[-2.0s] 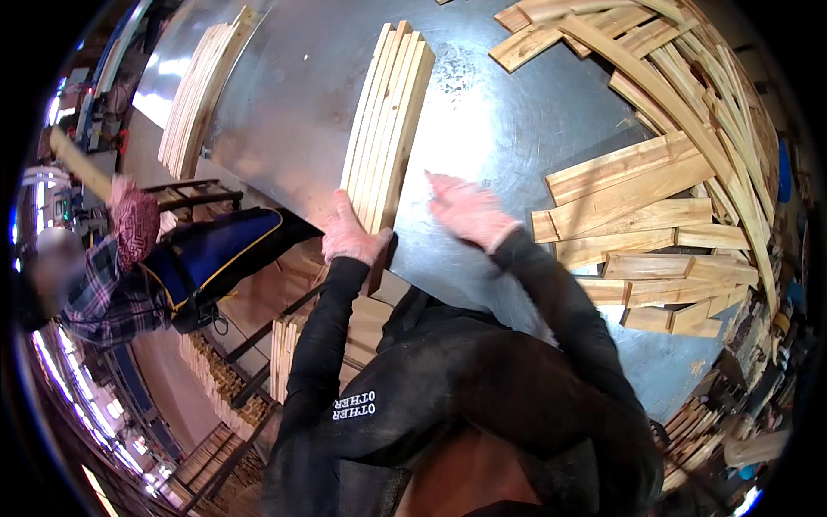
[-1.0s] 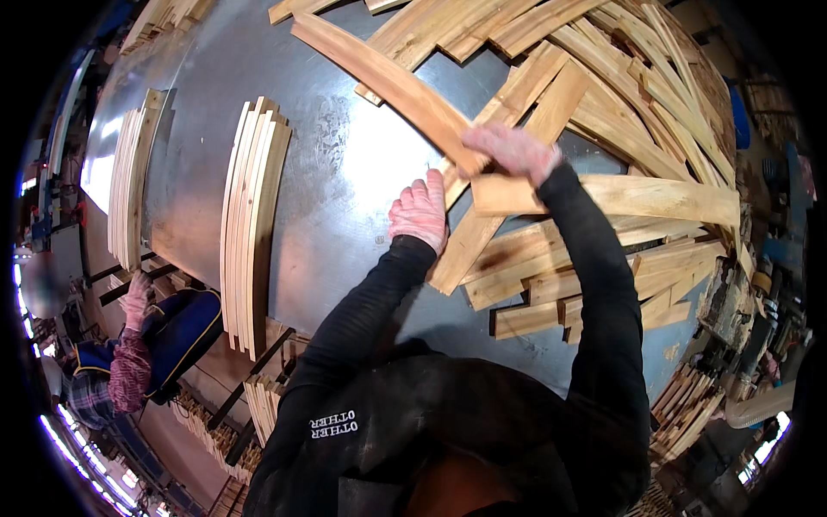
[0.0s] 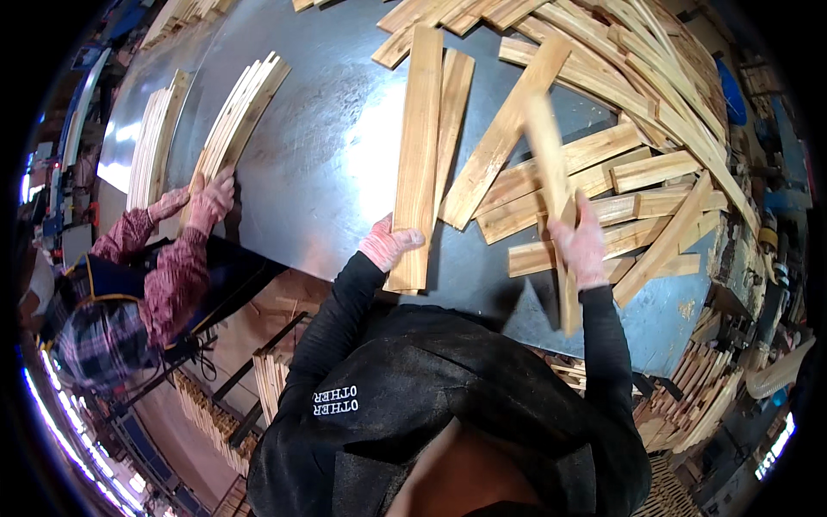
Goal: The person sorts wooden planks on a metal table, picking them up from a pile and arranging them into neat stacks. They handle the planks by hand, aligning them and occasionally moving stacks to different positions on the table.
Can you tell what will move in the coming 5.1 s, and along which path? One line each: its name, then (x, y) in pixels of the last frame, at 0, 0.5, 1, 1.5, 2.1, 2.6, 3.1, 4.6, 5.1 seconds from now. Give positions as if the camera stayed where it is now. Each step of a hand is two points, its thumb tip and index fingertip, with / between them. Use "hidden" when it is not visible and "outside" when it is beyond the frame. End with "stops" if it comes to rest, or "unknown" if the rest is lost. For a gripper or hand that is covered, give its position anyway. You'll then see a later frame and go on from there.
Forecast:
reddish wooden plank: (417, 155) (414, 154) (401, 152) (361, 160) (333, 138) (330, 177) (320, 180) (247, 73) (265, 21)
knotted wooden plank: (451, 119) (444, 150) (428, 156) (427, 156) (380, 159) (344, 173) stops
long pale plank: (505, 132) (505, 132) (484, 171) (457, 167) (396, 178) (427, 153) (430, 158) (399, 162) (381, 146)
light wooden plank: (556, 200) (516, 156) hidden hidden hidden hidden hidden hidden hidden
left hand: (419, 233)/(416, 213) (410, 243)/(376, 208) (380, 213)/(373, 194) (404, 225)/(370, 195) (394, 194)/(380, 168) (340, 196)/(370, 186) (348, 213)/(353, 210) (259, 107)/(246, 109) (270, 65)/(258, 69)
right hand: (550, 219)/(580, 190) (489, 127)/(549, 110) (488, 150)/(469, 140) (439, 161)/(442, 153) (358, 137)/(385, 115) (410, 126)/(411, 132) (408, 172)/(415, 146) (393, 192)/(419, 154) (385, 189)/(407, 146)

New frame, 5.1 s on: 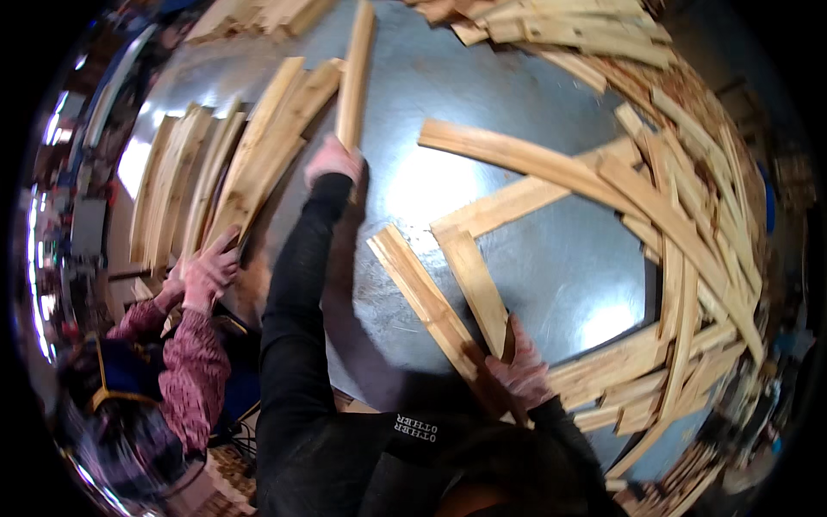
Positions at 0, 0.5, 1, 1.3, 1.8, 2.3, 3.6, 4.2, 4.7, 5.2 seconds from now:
long pale plank: (481, 297) (643, 163) hidden hidden hidden hidden hidden hidden hidden hidden
long tan plank: (543, 160) (543, 160) (635, 227) (532, 285) hidden hidden hidden hidden hidden hidden
small bundle of planks: hidden (535, 166) (510, 281) (521, 269) (363, 106) (356, 52) hidden hidden hidden hidden
flat wooden plank: (519, 199) (519, 199) (519, 199) (519, 199) (519, 199) (519, 199) hidden (482, 311) (421, 317) (421, 317)
short wooden plank: hidden hidden hidden hidden hidden hidden hidden hidden (625, 331) (611, 315)
bundle of wooden planks: hidden hidden hidden hidden hidden hidden hidden (459, 286) (463, 342) (404, 351)
left hand: (353, 149)/(335, 146) (454, 172)/(458, 135) (457, 320)/(478, 338) (524, 331)/(520, 312) (362, 163)/(334, 145) (366, 115)/(327, 78) (482, 364)/(452, 307) (463, 340)/(468, 320) (477, 368)/(478, 349) (427, 388)/(425, 370)
right hand: (487, 361)/(514, 315) (641, 220)/(671, 177) (624, 296)/(626, 256) (519, 321)/(544, 291) (576, 275)/(616, 231) (580, 286)/(613, 244) (507, 266)/(509, 238) (546, 322)/(561, 280) (505, 367)/(516, 340) (616, 334)/(597, 292)

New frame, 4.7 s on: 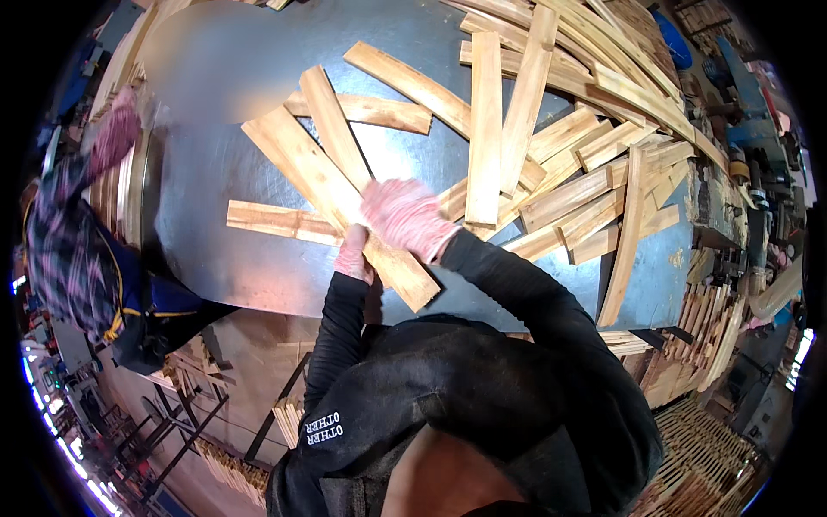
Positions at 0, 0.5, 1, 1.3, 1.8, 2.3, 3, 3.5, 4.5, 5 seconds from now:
short wooden plank: (485, 129) (416, 96) (263, 72) (221, 80) stops
bundle of wooden planks: (336, 204) (296, 238) (282, 250) (259, 283) (249, 244) (307, 209) (301, 233) (304, 245) (352, 183) (288, 218)
long reddish plank: hidden hidden hidden hidden (374, 51) (374, 51) (374, 51) (298, 26) hidden hidden
left hand: (364, 227)/(366, 216) (326, 263)/(327, 254) (322, 291)/(326, 281) (299, 293)/(294, 291) (302, 261)/(287, 264) (326, 232)/(328, 229) (300, 257)/(320, 240) (312, 262)/(324, 256) (379, 208)/(315, 192) (230, 238)/(234, 226)
right hand: (377, 207)/(380, 181) (436, 110)/(409, 96) (261, 80)/(267, 72) (308, 118)/(309, 81) (384, 120)/(397, 77) (371, 211)/(375, 160) (293, 226)/(278, 200) (305, 50)/(316, 15) (386, 174)/(389, 153) (393, 282)/(379, 250)

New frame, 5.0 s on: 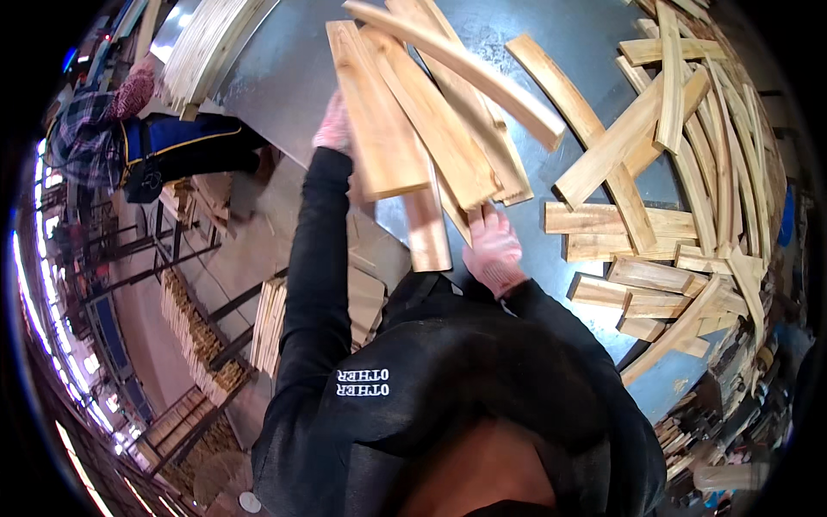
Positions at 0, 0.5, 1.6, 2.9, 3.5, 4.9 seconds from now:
bundle of wooden planks: (413, 116) (425, 94) (432, 108) (425, 112) (426, 104) (364, 80)
left hand: (340, 97)/(350, 90) (443, 133)/(388, 118) (415, 120)/(429, 123) (405, 121)/(415, 121) (406, 125)/(428, 120) (368, 91)/(352, 89)
right hand: (469, 241)/(477, 204) (492, 120)/(522, 70) (461, 143)/(464, 136) (463, 128)/(461, 125) (430, 155)/(455, 132) (426, 138)/(470, 100)

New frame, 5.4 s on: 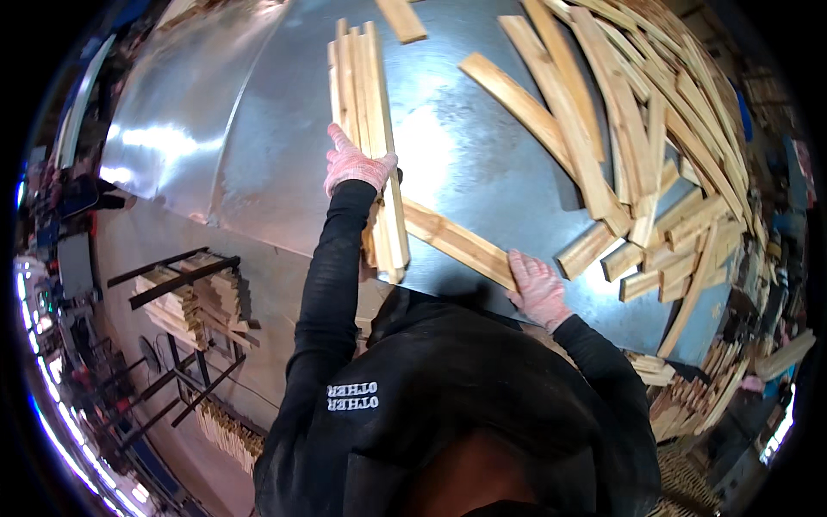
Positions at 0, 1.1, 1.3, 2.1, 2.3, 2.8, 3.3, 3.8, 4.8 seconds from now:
bundle of wooden planks: (368, 149) (335, 125) (338, 141) (338, 141) (338, 141) (338, 141) hidden hidden hidden
small stack of planks: (527, 114) (537, 123) (529, 119) (509, 162) (504, 163) (493, 155) (496, 155) (391, 152) (387, 171)
left hand: (391, 162)/(325, 132) (348, 198)/(303, 162) (464, 210)/(444, 170) (511, 182)/(506, 185) (520, 187)/(509, 186) (512, 187)/(480, 186) (513, 210)/(466, 172) (401, 240)/(364, 203) (480, 8)/outside
right hand: (510, 294)/(518, 248) (531, 131)/(545, 106) (518, 133)/(537, 101) (544, 178)/(560, 151) (613, 146)/(643, 129) (545, 197)/(543, 187) (567, 148)/(592, 117) (564, 147)/(587, 114) (601, 127)/(600, 97)

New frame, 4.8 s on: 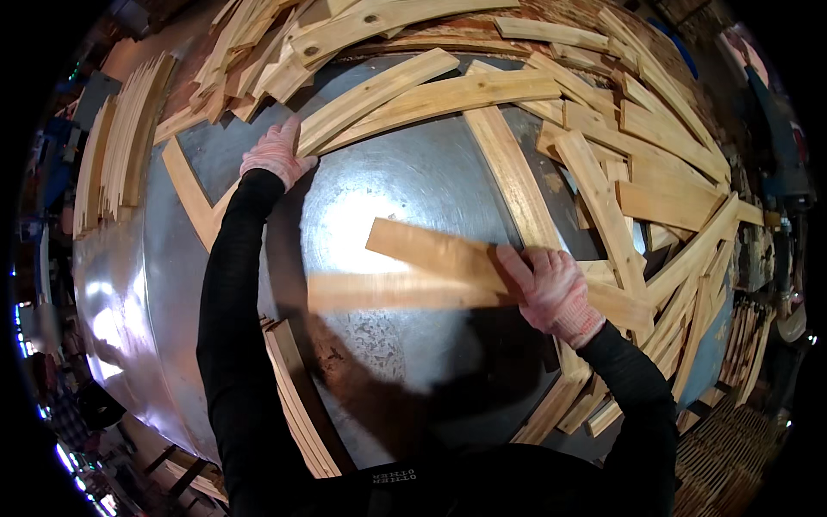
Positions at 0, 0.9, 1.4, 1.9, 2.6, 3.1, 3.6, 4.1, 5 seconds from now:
small stack of planks: (304, 401) (304, 401) (304, 401) (304, 401) (330, 452) (306, 437) (316, 471) stops
bunch of pale planks: (355, 110) (99, 418) (457, 402) (414, 422) (363, 451) (331, 423) (337, 453) stops
pair of wooden planks: hidden hidden (535, 217) (535, 217) (535, 217) (535, 217) (472, 337) (455, 369) (373, 476)
right hand: (520, 284)/(507, 244) (621, 317)/(635, 253) (457, 408)/(444, 384) (412, 442)/(406, 414) (342, 447)/(365, 399) (510, 345)/(547, 298) (513, 375)/(517, 341) (465, 399)/(470, 367) (516, 383)/(510, 359)

